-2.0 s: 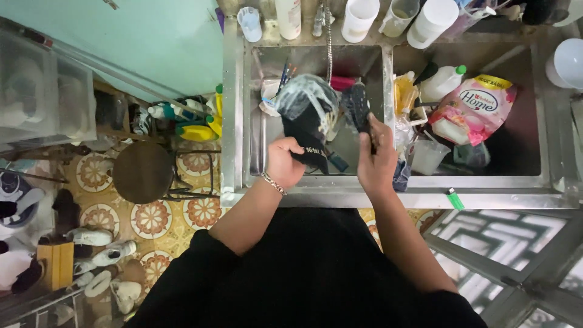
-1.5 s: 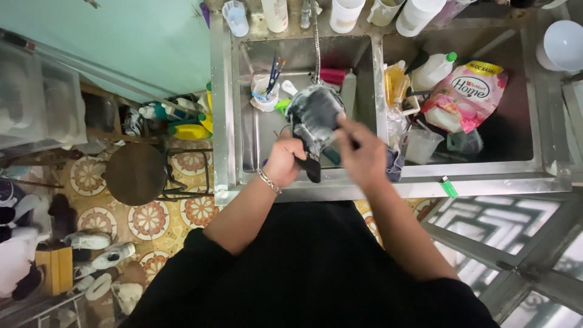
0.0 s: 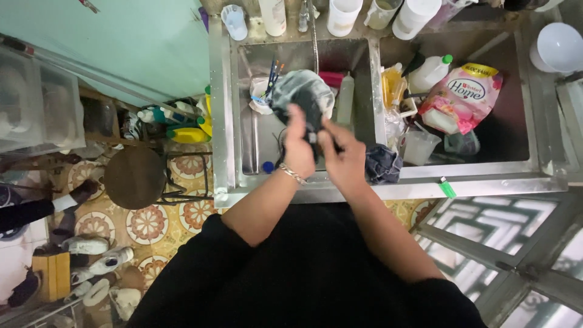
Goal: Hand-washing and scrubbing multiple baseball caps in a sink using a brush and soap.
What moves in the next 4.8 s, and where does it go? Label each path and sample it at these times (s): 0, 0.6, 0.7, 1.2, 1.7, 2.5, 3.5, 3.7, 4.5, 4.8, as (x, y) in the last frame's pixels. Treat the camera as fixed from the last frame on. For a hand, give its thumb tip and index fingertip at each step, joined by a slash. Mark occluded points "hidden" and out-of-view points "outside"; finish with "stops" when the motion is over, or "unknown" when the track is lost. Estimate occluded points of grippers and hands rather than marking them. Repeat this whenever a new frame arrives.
black baseball cap: (302, 100) (308, 107) (310, 107) (303, 109) (306, 106) (298, 125) (300, 136) (298, 131) (289, 122) (298, 119)
black scrub brush: (312, 117) (337, 118) (309, 134) (330, 130) (307, 144) (331, 120) (349, 121) (319, 144) (340, 109) (343, 103)
left hand: (295, 100)/(299, 106) (272, 107)/(291, 93) (272, 111)/(292, 96) (273, 118)/(292, 97) (280, 116)/(293, 103) (285, 162)/(279, 161) (289, 150)/(289, 150) (266, 125)/(289, 111) (267, 132)/(299, 113) (299, 117)/(293, 107)
right hand: (324, 133)/(326, 120) (338, 142)/(341, 129) (324, 153)/(326, 138) (335, 147)/(337, 137) (322, 155)/(325, 145) (336, 141)/(339, 131) (350, 142)/(354, 129) (328, 154)/(334, 141) (349, 127)/(342, 123) (346, 126)/(348, 114)

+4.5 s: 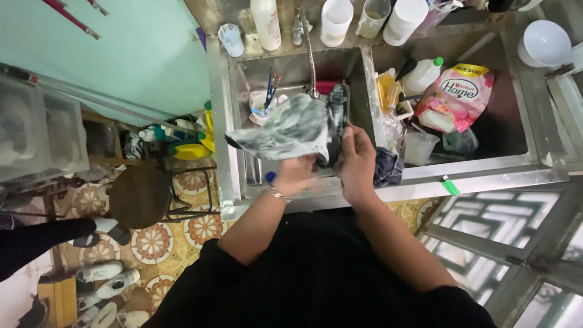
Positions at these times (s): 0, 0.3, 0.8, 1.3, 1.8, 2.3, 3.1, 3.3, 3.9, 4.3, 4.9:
black baseball cap: (290, 130) (298, 126) (301, 138) (307, 141) (306, 134) (303, 129) (305, 135) (302, 124) (303, 141) (309, 140) (305, 134)
black scrub brush: (339, 114) (341, 108) (343, 118) (332, 138) (313, 155) (350, 126) (376, 117) (347, 123) (332, 144) (306, 165) (305, 155)
left hand: (269, 141)/(299, 121) (299, 124)/(293, 115) (321, 160)/(314, 133) (286, 130)/(314, 125) (287, 127)/(319, 128) (274, 133)/(301, 137) (275, 142)/(289, 151) (282, 147)/(298, 144) (286, 135)/(313, 138) (277, 128)/(308, 129) (277, 128)/(307, 124)
right hand: (349, 131)/(341, 127) (346, 130)/(347, 118) (346, 143)/(347, 132) (340, 156)/(343, 144) (331, 164)/(333, 153) (351, 147)/(353, 135) (385, 129)/(383, 121) (363, 140)/(353, 135) (342, 157)/(343, 146) (331, 172)/(329, 161) (327, 165)/(329, 154)

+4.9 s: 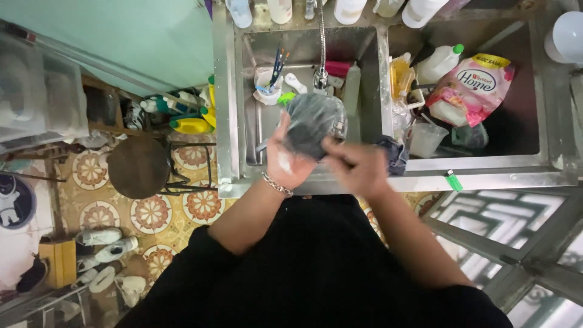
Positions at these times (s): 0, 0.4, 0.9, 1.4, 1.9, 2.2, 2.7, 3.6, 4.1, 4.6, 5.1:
black baseball cap: (314, 120) (316, 122) (311, 137) (315, 126) (306, 126) (299, 134) (292, 129) (293, 113) (283, 128) (271, 135) (289, 121)
black scrub brush: (312, 142) (312, 151) (358, 112) (304, 150) (363, 110) (379, 107) (343, 115) (349, 122) (330, 130) (326, 123) (309, 106)
left hand: (285, 112)/(317, 110) (286, 111)/(314, 123) (284, 119)/(321, 112) (279, 114)/(312, 118) (275, 119)/(301, 113) (307, 119)/(302, 112) (290, 157)/(286, 166) (308, 139)/(299, 149) (287, 147)/(281, 153) (287, 155)/(275, 157) (295, 144)/(296, 142)
right hand: (334, 154)/(337, 143) (332, 158)/(335, 145) (360, 132)/(366, 120) (323, 160)/(326, 147) (367, 126)/(373, 114) (388, 114)/(375, 135) (326, 115)/(319, 121) (323, 126)/(330, 129) (327, 136)/(327, 144) (332, 128)/(328, 138) (322, 125)/(320, 110)

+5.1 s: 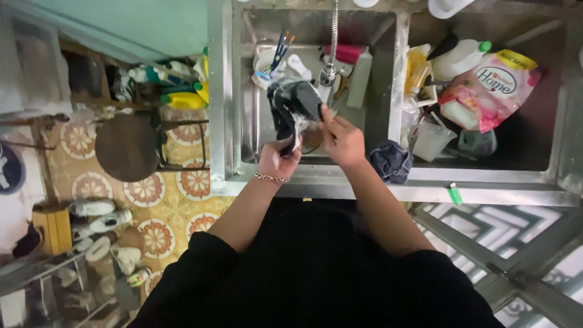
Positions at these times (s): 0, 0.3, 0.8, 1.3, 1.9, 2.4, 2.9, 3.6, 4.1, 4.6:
black baseball cap: (288, 114) (278, 112) (307, 91) (304, 105) (295, 91) (295, 87) (288, 78) (304, 85) (322, 118) (307, 117)
black scrub brush: (311, 103) (358, 107) (308, 119) (298, 123) (298, 116) (314, 104) (284, 121) (290, 120) (300, 122) (287, 132)
left hand: (293, 139)/(293, 137) (288, 140)/(274, 137) (293, 137)/(277, 117) (283, 131)/(269, 109) (271, 121)/(265, 115) (273, 117)/(261, 105) (274, 107)/(259, 101) (284, 118)/(269, 100) (284, 130)/(278, 109) (273, 128)/(268, 109)
right hand: (323, 125)/(323, 109) (358, 128)/(367, 112) (304, 139)/(303, 126) (297, 131)/(300, 125) (304, 132)/(307, 125) (315, 127)/(317, 112) (299, 144)/(299, 125) (299, 144)/(301, 128) (307, 124)/(302, 123) (299, 140)/(295, 140)

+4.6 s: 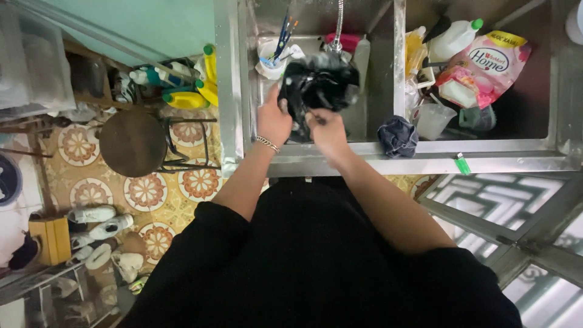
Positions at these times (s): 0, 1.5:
black baseball cap: (319, 89) (280, 104)
black scrub brush: (299, 108) (349, 120)
left hand: (286, 102)/(280, 85) (263, 124)/(256, 119)
right hand: (311, 113)/(306, 116) (349, 129)/(352, 124)

